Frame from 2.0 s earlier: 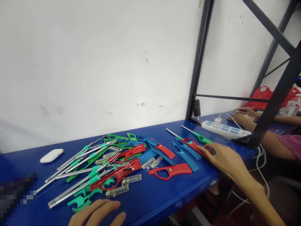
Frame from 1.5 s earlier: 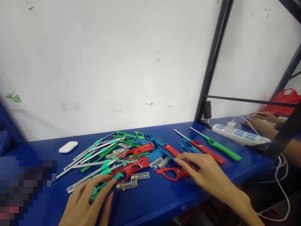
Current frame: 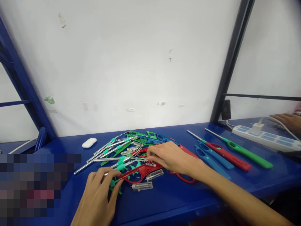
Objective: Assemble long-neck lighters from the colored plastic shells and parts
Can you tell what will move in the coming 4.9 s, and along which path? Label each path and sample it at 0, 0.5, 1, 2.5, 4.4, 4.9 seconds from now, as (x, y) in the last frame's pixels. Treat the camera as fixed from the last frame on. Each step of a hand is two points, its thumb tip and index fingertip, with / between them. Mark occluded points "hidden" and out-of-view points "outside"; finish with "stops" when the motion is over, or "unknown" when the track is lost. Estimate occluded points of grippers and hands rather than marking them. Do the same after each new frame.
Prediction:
red lighter shell half: (142, 170) (146, 169) (146, 169) (159, 201) (159, 204) (160, 204)
metal lighter neck with green collar and wires: (119, 168) (117, 169) (116, 171) (125, 206) hidden hidden
left hand: (121, 178)/(120, 171) (116, 178)/(119, 166) (113, 175)/(117, 161) (135, 207)/(137, 196) unknown
right hand: (147, 157)/(152, 161) (153, 146)/(144, 144) (154, 151)/(150, 150) (164, 189)/(161, 195) (153, 188)/(152, 191) (154, 184)/(153, 193)

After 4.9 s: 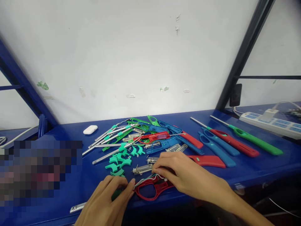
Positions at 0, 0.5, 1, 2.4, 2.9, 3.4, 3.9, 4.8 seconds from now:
metal lighter neck with green collar and wires: hidden (83, 205) (83, 206) (87, 201) (86, 203) (86, 200) (118, 186) (118, 186)
green plastic trigger: (119, 173) (119, 173) (119, 173) (119, 173) (119, 173) (119, 173) (120, 172) (144, 177)
right hand: (155, 169)/(154, 177) (161, 165)/(160, 174) (153, 175)/(155, 176) (155, 178)/(158, 181) (154, 176)/(155, 177) (160, 185)/(158, 182) (160, 182)/(158, 181) (162, 178)/(159, 179)

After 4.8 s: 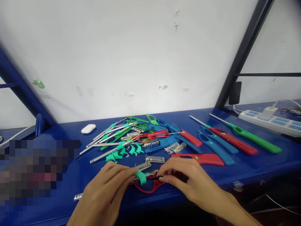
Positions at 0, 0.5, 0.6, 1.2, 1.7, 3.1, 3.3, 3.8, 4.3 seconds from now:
metal lighter neck with green collar and wires: (80, 196) (90, 194) (90, 194) (89, 195) (92, 193) (97, 187) (101, 183) stops
green plastic trigger: (141, 177) (148, 181) (148, 181) (149, 181) (149, 179) (152, 181) (152, 181) (151, 178) (151, 178)
left hand: (135, 175)/(142, 173) (136, 180)/(144, 181) (136, 180)/(144, 181) (135, 180)/(143, 182) (137, 177)/(148, 178) (137, 178)/(148, 182) (138, 177)/(147, 181) (132, 176)/(148, 174) (135, 175)/(148, 173)
right hand: (160, 177)/(157, 178) (160, 178)/(158, 178) (160, 178)/(157, 178) (159, 178)/(157, 177) (160, 177)/(157, 177) (160, 180)/(157, 178) (160, 182)/(158, 178) stops

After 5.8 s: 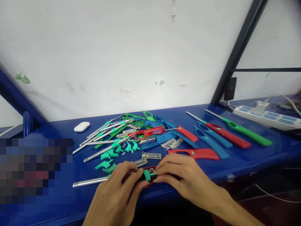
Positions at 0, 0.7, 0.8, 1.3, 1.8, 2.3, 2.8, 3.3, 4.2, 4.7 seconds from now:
metal lighter neck with green collar and wires: (99, 180) (100, 179) (100, 178) (102, 175) (101, 178) (101, 178) (100, 178) (100, 178) (101, 175) (102, 175)
left hand: (141, 178)/(145, 174) (140, 179)/(145, 174) (140, 180)/(145, 174) (139, 179)/(145, 172) (141, 178)/(146, 173) (131, 181)/(147, 172) (140, 180)/(145, 171) (139, 179)/(144, 169) (137, 174)/(148, 167) (141, 170)/(146, 168)
right hand: (156, 178)/(153, 179) (153, 183)/(155, 182) (153, 182)/(155, 182) (153, 186)/(158, 185) (154, 181)/(157, 181) (159, 181)/(158, 184) (155, 175)/(156, 178) (154, 177)/(160, 183) (157, 175)/(156, 180) (158, 176)/(153, 178)

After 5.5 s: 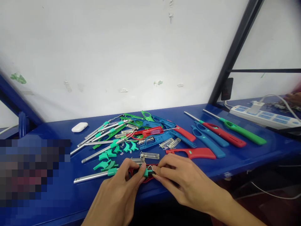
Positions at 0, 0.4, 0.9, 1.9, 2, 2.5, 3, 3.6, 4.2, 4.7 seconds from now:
red lighter shell half: (150, 178) (151, 178) (151, 178) (151, 179) (151, 179) (153, 179) (154, 180) (155, 179) (159, 177) (159, 176)
left hand: (134, 176)/(150, 166) (130, 189)/(147, 171) (139, 178)/(149, 165) (139, 173)/(147, 167) (136, 173)/(147, 167) (144, 176)/(150, 167) (140, 171)/(148, 169) (129, 180)/(151, 175) (139, 186)/(150, 173) (137, 189)/(148, 175)
right hand: (157, 176)/(153, 178) (157, 176)/(152, 179) (156, 174)/(154, 176) (155, 174)/(156, 177) (155, 172)/(156, 178) (157, 173)/(156, 178) (157, 176)/(158, 178) (161, 178)/(156, 181) (158, 168)/(152, 170) (160, 165)/(155, 167)

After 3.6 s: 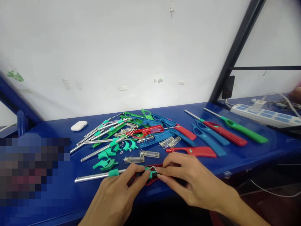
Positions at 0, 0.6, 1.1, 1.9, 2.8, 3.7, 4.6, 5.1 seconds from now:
red lighter shell half: (155, 178) (159, 175) (159, 175) (159, 175) (156, 176) (157, 173) (159, 174) (164, 175)
metal lighter neck with green collar and wires: (101, 175) (101, 177) (101, 177) (101, 177) (101, 176) (89, 176) (93, 179) (97, 177)
left hand: (129, 179)/(151, 173) (139, 185)/(150, 172) (137, 188)/(148, 174) (132, 188)/(149, 171) (134, 186)/(146, 169) (117, 171)/(130, 174) (127, 176)/(132, 178) (130, 169)/(137, 162)
right hand: (161, 177)/(156, 180) (158, 166)/(152, 169) (160, 164)/(155, 166) (159, 167)/(153, 166) (152, 182)/(146, 172) (156, 181)/(153, 180) (157, 180)/(151, 177) (160, 168)/(153, 169)

